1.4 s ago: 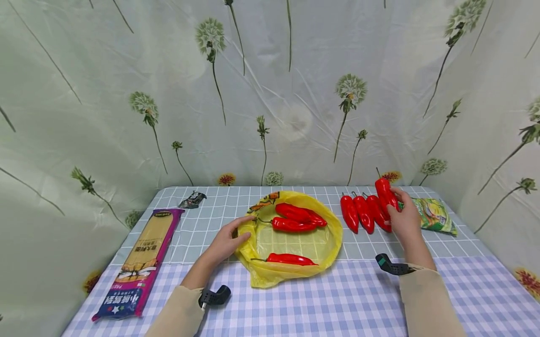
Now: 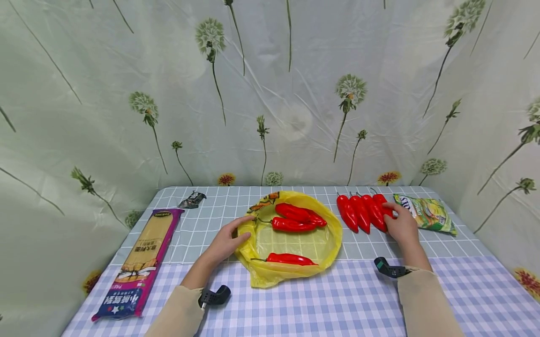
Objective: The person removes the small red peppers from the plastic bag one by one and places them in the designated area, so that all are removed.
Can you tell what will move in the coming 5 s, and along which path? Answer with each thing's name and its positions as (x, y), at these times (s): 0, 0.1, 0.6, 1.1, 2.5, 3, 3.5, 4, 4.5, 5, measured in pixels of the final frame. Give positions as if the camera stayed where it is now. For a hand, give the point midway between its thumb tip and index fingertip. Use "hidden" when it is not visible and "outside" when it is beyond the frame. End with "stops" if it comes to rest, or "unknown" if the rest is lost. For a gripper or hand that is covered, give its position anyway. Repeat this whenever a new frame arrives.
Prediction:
right hand: (385, 211) (385, 211) (385, 211) (386, 208) (337, 203) (323, 211) (317, 213) (309, 218) (297, 234) (288, 247)

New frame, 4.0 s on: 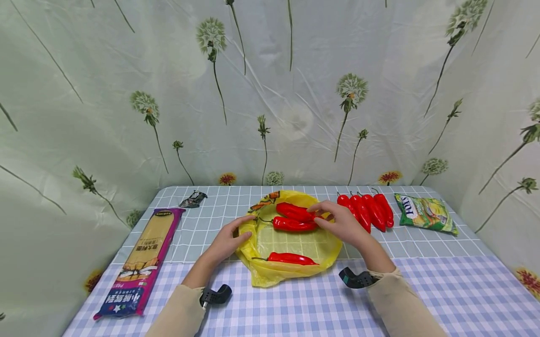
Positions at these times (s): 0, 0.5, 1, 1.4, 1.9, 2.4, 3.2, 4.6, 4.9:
small red pepper: (291, 258) (291, 258) (291, 258) (291, 258) (291, 258) (288, 258) (294, 250) (319, 229) (329, 224)
right hand: (310, 218) (298, 233) (289, 246) (284, 253) (282, 258) (283, 258) (290, 248) (312, 218) (323, 210)

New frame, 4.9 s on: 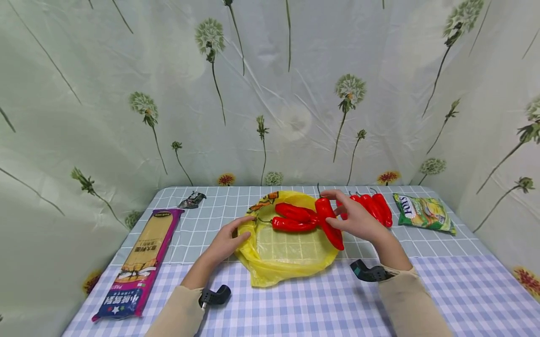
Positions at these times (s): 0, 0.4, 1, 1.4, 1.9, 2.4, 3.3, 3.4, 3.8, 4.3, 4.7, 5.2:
small red pepper: (328, 224) (339, 221) (352, 229) (356, 235) (355, 241) (355, 244) (356, 243) (357, 242) stops
right hand: (321, 211) (332, 208) (343, 216) (347, 222) (346, 227) (346, 231) (346, 228) (345, 225) (340, 216) (327, 211) (307, 215) (294, 217)

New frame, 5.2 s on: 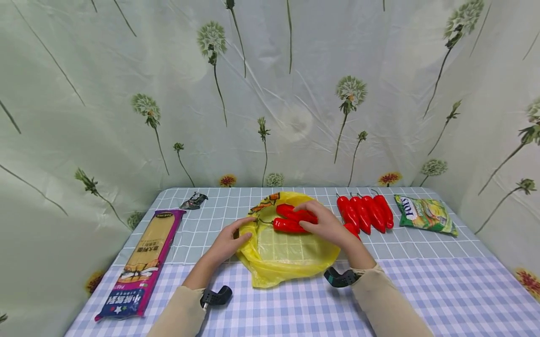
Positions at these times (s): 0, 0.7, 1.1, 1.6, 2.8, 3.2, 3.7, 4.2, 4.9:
small red pepper: (290, 227) (289, 228) (287, 233) (287, 236) (284, 249) stops
small red pepper: (291, 213) (289, 214) (285, 218) (286, 222) (289, 236) stops
small red pepper: (315, 218) (315, 218) (315, 218) (315, 218) (296, 217) (293, 218) (299, 222) (302, 230) (303, 230)
right hand: (295, 218) (293, 227) (290, 234) (291, 234) (292, 245) (295, 238) (298, 232) stops

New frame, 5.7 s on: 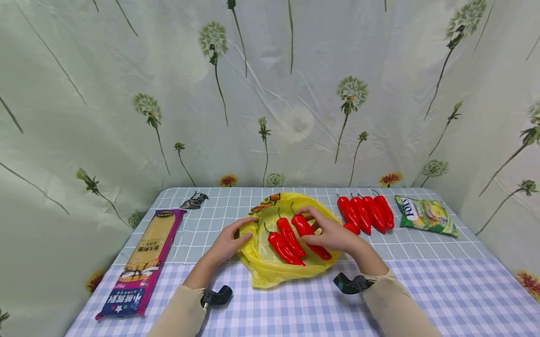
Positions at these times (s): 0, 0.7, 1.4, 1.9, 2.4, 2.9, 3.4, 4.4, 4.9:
small red pepper: (308, 235) (324, 229) (341, 222) (348, 222) (363, 225) (369, 233) (371, 241) (372, 245) (374, 248)
right hand: (297, 229) (313, 220) (333, 213) (341, 212) (355, 215) (361, 223) (363, 229) (361, 224) (348, 215)

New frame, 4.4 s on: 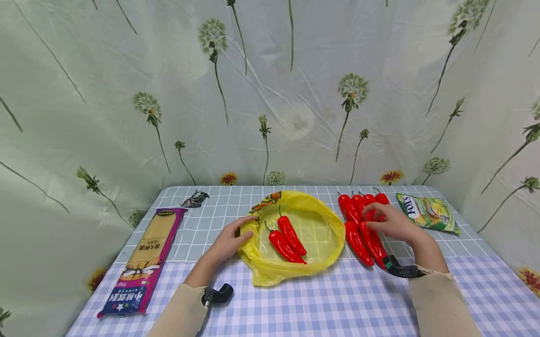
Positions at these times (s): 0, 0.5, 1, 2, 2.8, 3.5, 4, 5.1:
small red pepper: (291, 236) (291, 236) (291, 236) (291, 236) (289, 234) (289, 235) (292, 232) (319, 222)
right hand: (363, 222) (349, 213) (335, 215) (304, 228) (290, 234) (288, 235) (290, 232) (314, 216)

